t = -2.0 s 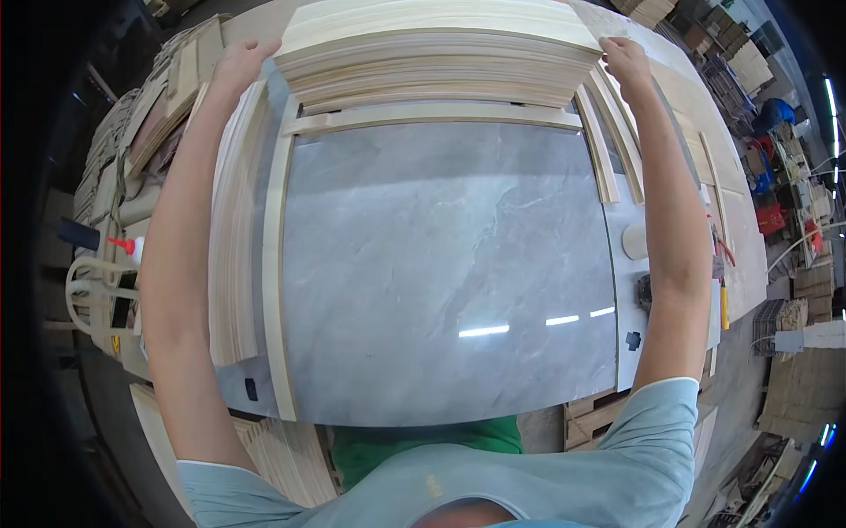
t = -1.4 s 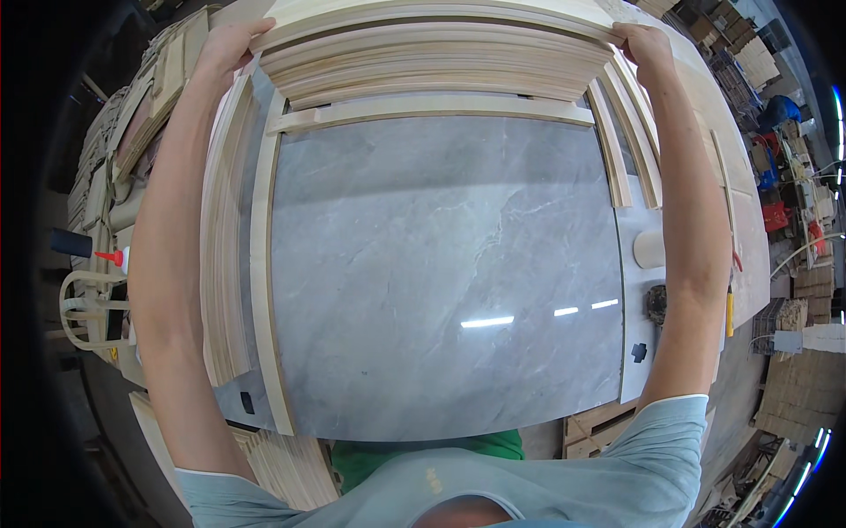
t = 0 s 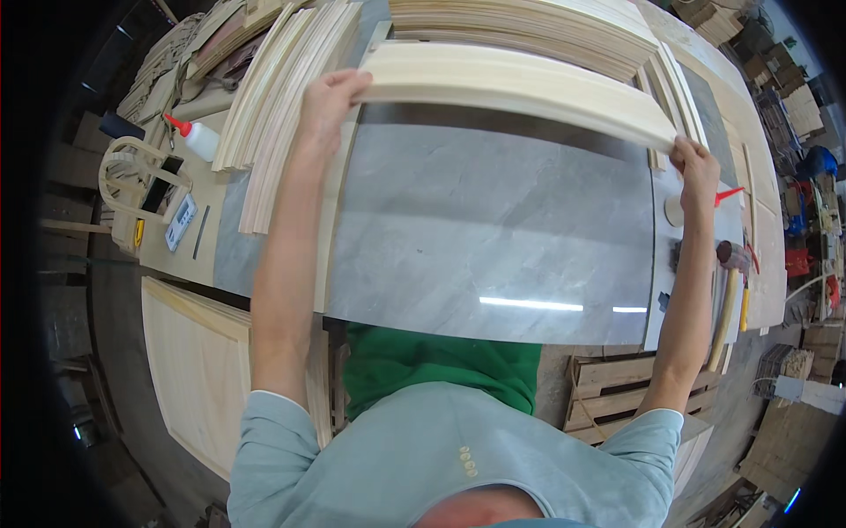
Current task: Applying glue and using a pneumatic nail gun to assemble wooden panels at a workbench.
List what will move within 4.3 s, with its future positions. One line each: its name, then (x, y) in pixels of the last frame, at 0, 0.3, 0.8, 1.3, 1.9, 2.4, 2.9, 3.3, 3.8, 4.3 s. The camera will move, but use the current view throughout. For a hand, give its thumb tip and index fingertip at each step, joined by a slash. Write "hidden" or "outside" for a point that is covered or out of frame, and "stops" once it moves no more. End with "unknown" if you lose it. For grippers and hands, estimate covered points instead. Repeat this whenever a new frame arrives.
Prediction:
light wooden panel: (516, 77) (506, 100) (505, 99) (513, 140) (500, 184) (484, 287) (490, 277) (481, 276) stops
light wooden panel: hidden hidden (502, 123) (500, 143) (497, 173) stops
small black spacer: (664, 301) (664, 301) (664, 301) (664, 301) (664, 301) (664, 301) (664, 301) (664, 301) (660, 300) (544, 283)
small black spacer: (664, 301) (664, 301) (664, 301) (664, 301) (664, 301) (664, 301) (664, 301) (664, 301) (660, 300) (550, 277)
left hand: (367, 74)/(363, 74) (375, 107)/(367, 101) (376, 95)/(363, 82) (355, 159)/(347, 143) (355, 196)/(349, 176) (333, 319)/(326, 294) (357, 318)/(355, 292) (362, 318)/(364, 290) (410, 337)/(418, 313) (534, 298)/(544, 268)
right hand: (678, 138)/(673, 141) (644, 156)/(643, 156) (635, 143)/(642, 144) (672, 203)/(674, 197) (644, 236)/(650, 228) (628, 345)/(633, 336) (618, 334)/(628, 324) (663, 301)/(672, 296) (663, 297)/(669, 293) (560, 280)/(560, 257)

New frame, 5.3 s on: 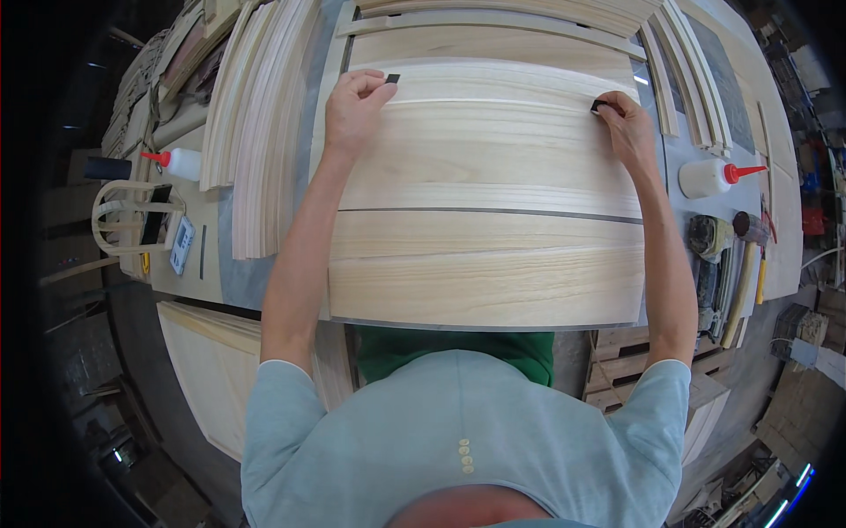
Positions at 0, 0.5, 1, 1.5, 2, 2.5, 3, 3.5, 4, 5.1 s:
small black spacer: (393, 79) (402, 85) (404, 96) (393, 98) stops
small black spacer: (284, 286) (284, 286) (284, 286) (284, 286) (284, 286) (289, 280) (426, 297) (440, 299) hidden (472, 302)
small black spacer: (284, 286) (284, 286) (284, 286) (284, 286) (284, 286) (289, 280) (428, 298) (443, 301) hidden (473, 307)
left hand: (388, 87)/(383, 86) (397, 86)/(402, 77) (397, 93)/(402, 85) (363, 109)/(361, 82) (244, 293)/(232, 278) (296, 286)/(287, 280) (425, 298)/(426, 279) (432, 297)/(432, 279) (460, 302)/(469, 273) (458, 306)/(468, 294)
right hand: (599, 108)/(597, 101) (606, 108)/(602, 106) (607, 112)/(604, 108) (610, 112)/(606, 104) (625, 99)/(628, 82) (552, 187)/(544, 163) (440, 298)/(428, 288) (446, 300)/(436, 290) (467, 279)/(465, 291) (484, 273)/(474, 291)

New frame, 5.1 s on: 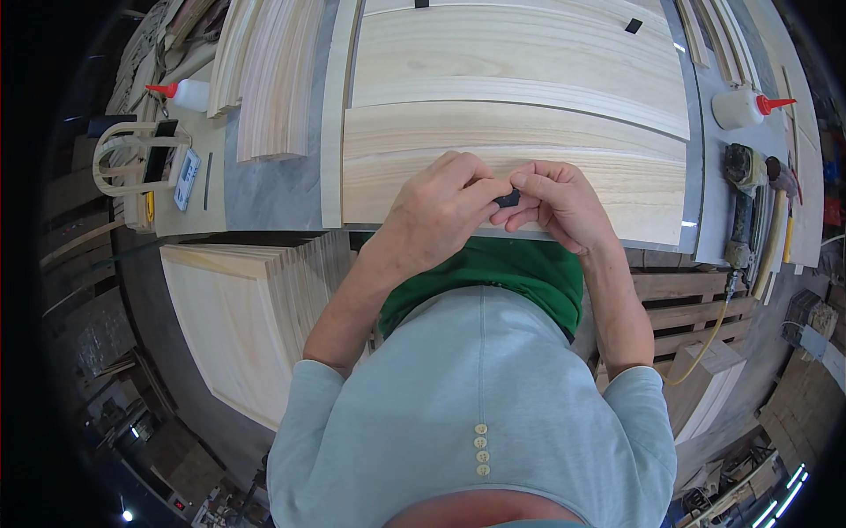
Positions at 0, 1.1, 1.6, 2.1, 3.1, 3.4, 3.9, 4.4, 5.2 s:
small black spacer: (506, 198) (446, 95) (428, 94) stops
small black spacer: (509, 198) (649, 133) (658, 130) (649, 119) stops
long pinkish wooden strips: hidden hidden hidden hidden hidden hidden hidden (261, 56) (286, 27)
left hand: (489, 205)/(501, 188) (435, 98)/(441, 85) (467, 212)/(477, 168) (488, 230)/(488, 180) (493, 236)/(488, 187) (498, 233)/(489, 184) (501, 235)/(491, 185) (483, 196)/(468, 152) (292, 34)/(268, 32)
right hand: (518, 169)/(506, 190) (660, 135)/(653, 123) (664, 132)/(659, 122) (665, 128)/(663, 109) (682, 106)/(686, 93) (670, 45)/(676, 36) (665, 42)/(666, 31) (674, 59)/(679, 51) (708, 181)/(707, 168)

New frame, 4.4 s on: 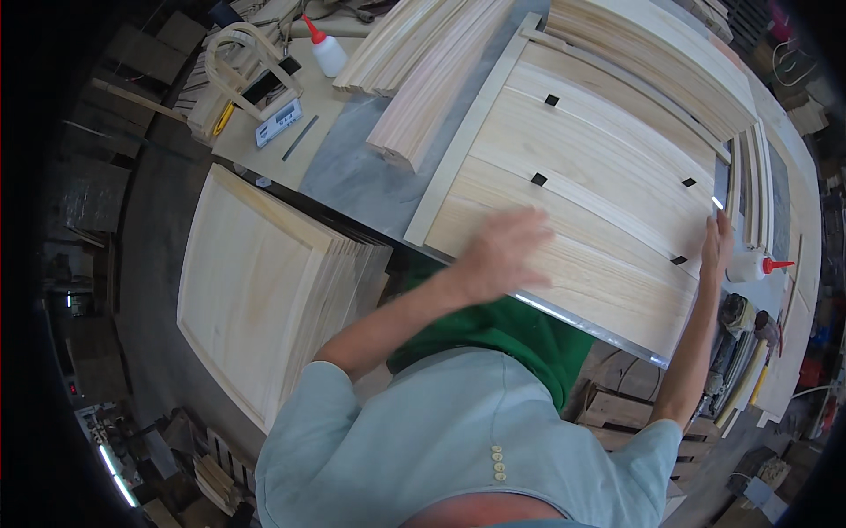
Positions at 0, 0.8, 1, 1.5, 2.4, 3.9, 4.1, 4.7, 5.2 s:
long pinkish wooden strips: (430, 73) (443, 58) (434, 52) (598, 271) (587, 257) (576, 243) stops
short pale wooden strips: hidden hidden (735, 199) (735, 199) (735, 179) (576, 274) (567, 297) (558, 277) (558, 277)
left hand: (541, 275)/(546, 238) (444, 67)/(425, 51) (431, 59)/(412, 50) (530, 253)/(562, 232) (539, 248)/(569, 232) (503, 251)/(520, 236) (493, 270)/(510, 257) (513, 275)/(524, 265) (515, 294)/(527, 284)
right hand: (710, 216)/(716, 210) (704, 320)/(707, 309) (705, 320)/(707, 308) (711, 317)/(708, 305) (726, 203)/(736, 201) (667, 332)/(669, 309) (657, 350)/(660, 332) (742, 290)/(755, 294) (734, 247)/(749, 264)

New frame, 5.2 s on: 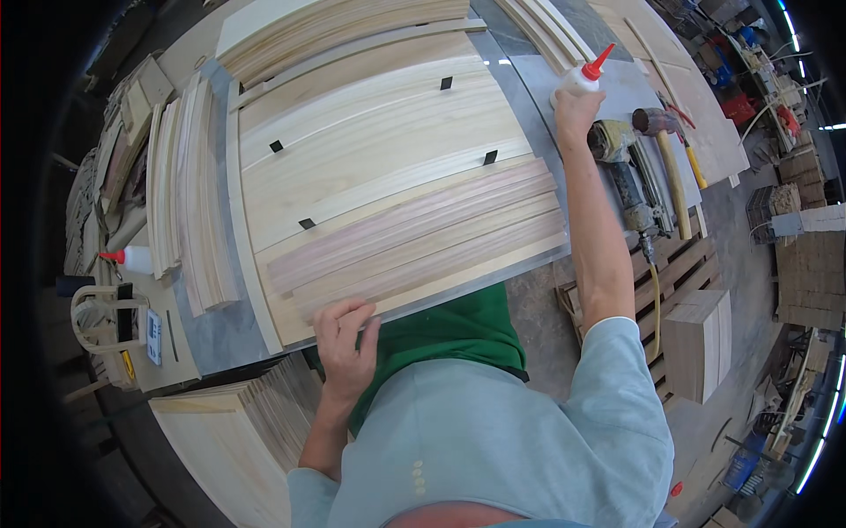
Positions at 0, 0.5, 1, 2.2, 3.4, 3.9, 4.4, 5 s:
white glue bottle with red nozzle: (578, 87) (455, 187) (464, 206) (322, 195) (581, 151) (609, 155) (327, 208) (454, 177)
left hand: (372, 321)/(367, 309) (432, 254)/(386, 191) (458, 234)/(434, 192) (289, 283)/(272, 264) (280, 289)/(266, 270) (276, 292)/(261, 273) (279, 289)/(267, 268) (279, 290)/(267, 268)
right hand: (556, 86)/(586, 86) (460, 217)/(466, 146) (503, 227)/(478, 189) (315, 203)/(324, 176) (583, 151)/(588, 135) (614, 156)/(617, 136) (321, 220)/(330, 188) (455, 183)/(462, 158)

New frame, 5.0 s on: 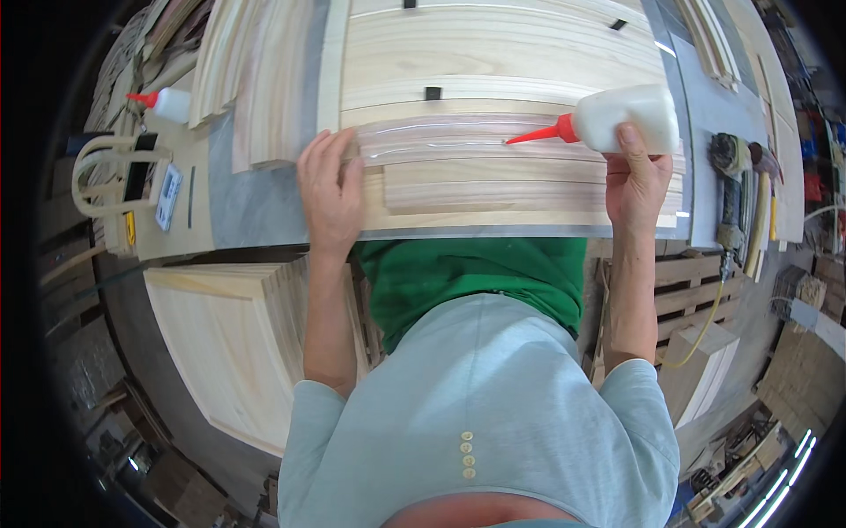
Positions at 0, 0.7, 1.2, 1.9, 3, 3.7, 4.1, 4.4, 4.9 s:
white glue bottle with red nozzle: (624, 120) (746, 190) (647, 160) (611, 144) (750, 215) (550, 137) (589, 145) (573, 159) (527, 156)
left hand: (356, 164)/(351, 134) (346, 161)/(342, 133) (381, 170)/(355, 120) (374, 171)/(351, 122) (357, 178)/(333, 132) (381, 175)/(355, 127) (378, 177)/(356, 129) (382, 186)/(363, 137) (381, 186)/(364, 136)
right hand: (625, 127)/(631, 105) (746, 190)/(755, 179) (656, 168)/(658, 137) (609, 156)/(620, 127) (749, 219)/(759, 207) (545, 151)/(562, 108) (570, 168)/(595, 120) (568, 172)/(577, 128) (515, 180)/(536, 130)

